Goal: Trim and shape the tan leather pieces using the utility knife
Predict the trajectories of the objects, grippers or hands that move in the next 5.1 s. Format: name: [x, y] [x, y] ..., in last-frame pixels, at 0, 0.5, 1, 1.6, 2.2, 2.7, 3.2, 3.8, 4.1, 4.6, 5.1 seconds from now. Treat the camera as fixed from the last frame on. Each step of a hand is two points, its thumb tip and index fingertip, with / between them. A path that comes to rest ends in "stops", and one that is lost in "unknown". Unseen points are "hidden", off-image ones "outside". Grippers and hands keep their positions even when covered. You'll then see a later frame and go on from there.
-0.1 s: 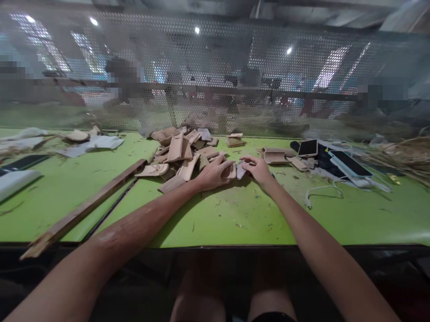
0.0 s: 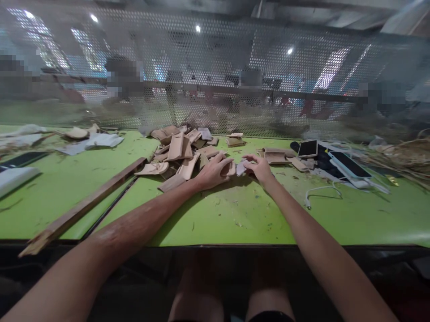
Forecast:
grey-white sandpaper sheet: [241, 168] [245, 160] [236, 163] [235, 165] [233, 175] [232, 174] [235, 173] [237, 176] [234, 180] [235, 184] [235, 185]
small curved tan piece: [229, 168] [227, 166] [228, 172] [227, 172] [227, 171] [226, 172] [227, 173] [228, 175] stops
left hand: [228, 176]/[235, 160] [228, 170]/[234, 159] [234, 177]/[231, 173] [230, 170]/[231, 161] [232, 172]/[232, 164] [230, 169]/[230, 169] [231, 172]/[230, 169] [233, 169]/[229, 172] [234, 168]/[222, 177] [239, 173]/[225, 181] [239, 174]/[226, 183]
right hand: [242, 164]/[242, 159] [247, 160]/[253, 157] [240, 166]/[236, 160] [234, 169]/[233, 163] [233, 167]/[236, 172] [234, 167]/[236, 172] [234, 165]/[237, 170] [235, 168]/[237, 170] [233, 171]/[235, 174] [232, 174]/[233, 175] [232, 176]/[232, 177]

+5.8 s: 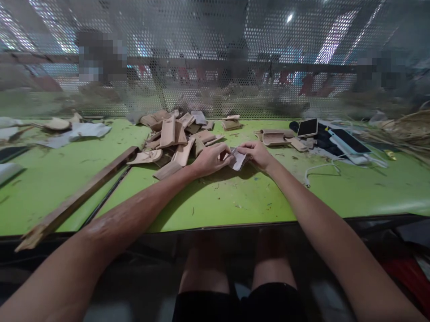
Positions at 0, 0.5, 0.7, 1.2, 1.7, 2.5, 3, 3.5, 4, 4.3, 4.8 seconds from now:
grey-white sandpaper sheet: [239, 159] [238, 164] [239, 164] [240, 163] [241, 163] [241, 159] [241, 159] [245, 160] [246, 146] [246, 145] [239, 158]
left hand: [232, 158]/[229, 155] [238, 161]/[225, 162] [239, 165]/[225, 164] [239, 166]/[226, 164] [238, 161]/[230, 159] [237, 163]/[231, 159] [236, 165]/[232, 161] [243, 169]/[235, 164] [249, 182]/[237, 175] [245, 173]/[235, 171] [229, 160]/[234, 151]
right hand: [234, 150]/[237, 152] [234, 154]/[236, 155] [234, 155]/[235, 156] [235, 154]/[236, 156] [236, 153]/[235, 153] [237, 150]/[238, 151] [237, 149]/[240, 152] [240, 151]/[242, 152] [252, 138]/[253, 141] [252, 135]/[252, 139] [239, 147]/[239, 150]

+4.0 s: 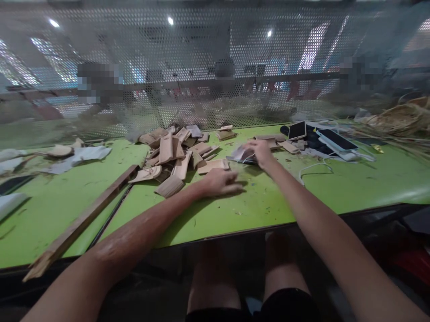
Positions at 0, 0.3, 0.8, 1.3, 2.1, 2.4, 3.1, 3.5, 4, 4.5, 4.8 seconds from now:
grey-white sandpaper sheet: [240, 154] [239, 153] [234, 165] [235, 167] [235, 169] [235, 168] [233, 169] [230, 162] stops
left hand: [245, 188]/[233, 183] [241, 180]/[231, 178] [225, 168]/[229, 160] [226, 170]/[229, 165] [227, 171]/[228, 171] [228, 171]/[228, 171] [226, 167]/[223, 168] [226, 159]/[220, 164] [224, 158]/[219, 164] [226, 159]/[219, 168] [226, 160]/[220, 169]
right hand: [244, 146]/[246, 148] [244, 143]/[245, 147] [233, 156]/[233, 158] [233, 157]/[233, 159] [233, 159]/[233, 161] [233, 159]/[234, 160] [231, 164]/[227, 163] [233, 160]/[231, 159] [231, 154]/[237, 159] stops

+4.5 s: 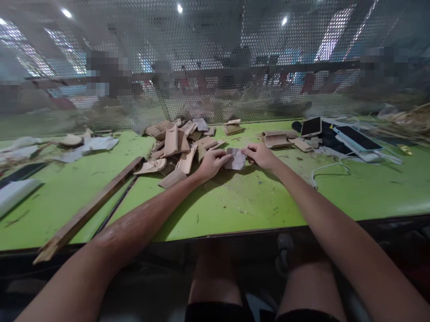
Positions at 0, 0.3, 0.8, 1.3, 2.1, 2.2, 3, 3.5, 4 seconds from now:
grey-white sandpaper sheet: [235, 159] [236, 159] [236, 161] [240, 158] [238, 158] [239, 156] [234, 152] [234, 153] [230, 146]
left hand: [233, 155]/[225, 163] [234, 156]/[227, 165] [234, 160]/[229, 157] [237, 159]/[231, 160] [235, 157]/[229, 160] [236, 158]/[230, 161] [234, 160]/[229, 145] [231, 155]/[231, 152] [225, 145]/[224, 152]
right hand: [238, 148]/[246, 158] [238, 148]/[247, 158] [237, 160]/[239, 161] [236, 155]/[246, 157] [238, 153]/[244, 156] [238, 152]/[245, 156] [236, 152]/[240, 155] [238, 155]/[240, 156] [238, 150]/[246, 155]

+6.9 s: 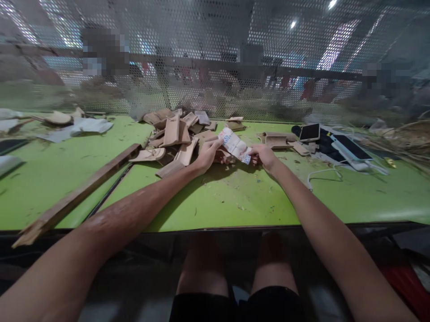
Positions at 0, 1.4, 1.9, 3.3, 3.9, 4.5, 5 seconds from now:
grey-white sandpaper sheet: [235, 146] [235, 147] [235, 148] [232, 153] [251, 144] [251, 143] [257, 144]
small curved tan piece: [224, 157] [224, 157] [224, 157] hidden [229, 154] [227, 148] [227, 143]
left hand: [225, 138]/[228, 149] [225, 138]/[225, 151] [228, 141]/[226, 154] [229, 141]/[228, 153] [227, 150]/[229, 148] [230, 153]/[228, 145] [229, 147]/[230, 141]
right hand: [247, 154]/[254, 155] [246, 155]/[250, 155] [245, 152]/[240, 146] [231, 144]/[230, 138] [254, 133]/[251, 136] [258, 132]/[246, 130] [267, 129]/[259, 125]

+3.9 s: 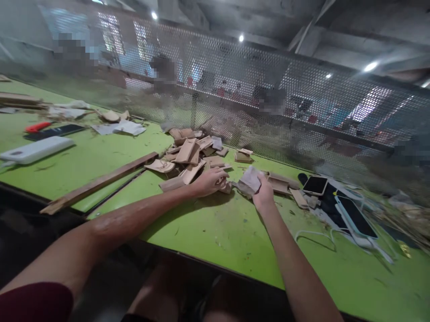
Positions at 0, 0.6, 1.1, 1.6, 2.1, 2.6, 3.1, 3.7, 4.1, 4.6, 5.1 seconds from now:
grey-white sandpaper sheet: [249, 182] [249, 181] [256, 183] [255, 191] [249, 186] [241, 187] [235, 183] [236, 178] [232, 183] [233, 185] [230, 189]
small curved tan piece: [225, 186] [225, 180] [226, 177] [224, 179] [220, 175] [228, 175] [224, 168] stops
left hand: [225, 181]/[229, 179] [227, 185]/[229, 176] [227, 180]/[231, 173] [228, 181]/[230, 175] [224, 179]/[237, 174] [232, 189]/[233, 183] [228, 178]/[231, 178] [229, 178]/[229, 178] [229, 178]/[228, 179] [229, 179]/[224, 182] [229, 182]/[227, 183]
right hand: [255, 173]/[251, 174] [257, 173]/[248, 169] [267, 172]/[260, 167] [256, 177]/[254, 172] [250, 172]/[246, 173] [236, 179]/[236, 173] [235, 181]/[235, 173] [237, 179]/[237, 180] [234, 181]/[233, 185] [237, 178]/[236, 187] [231, 181]/[234, 191]

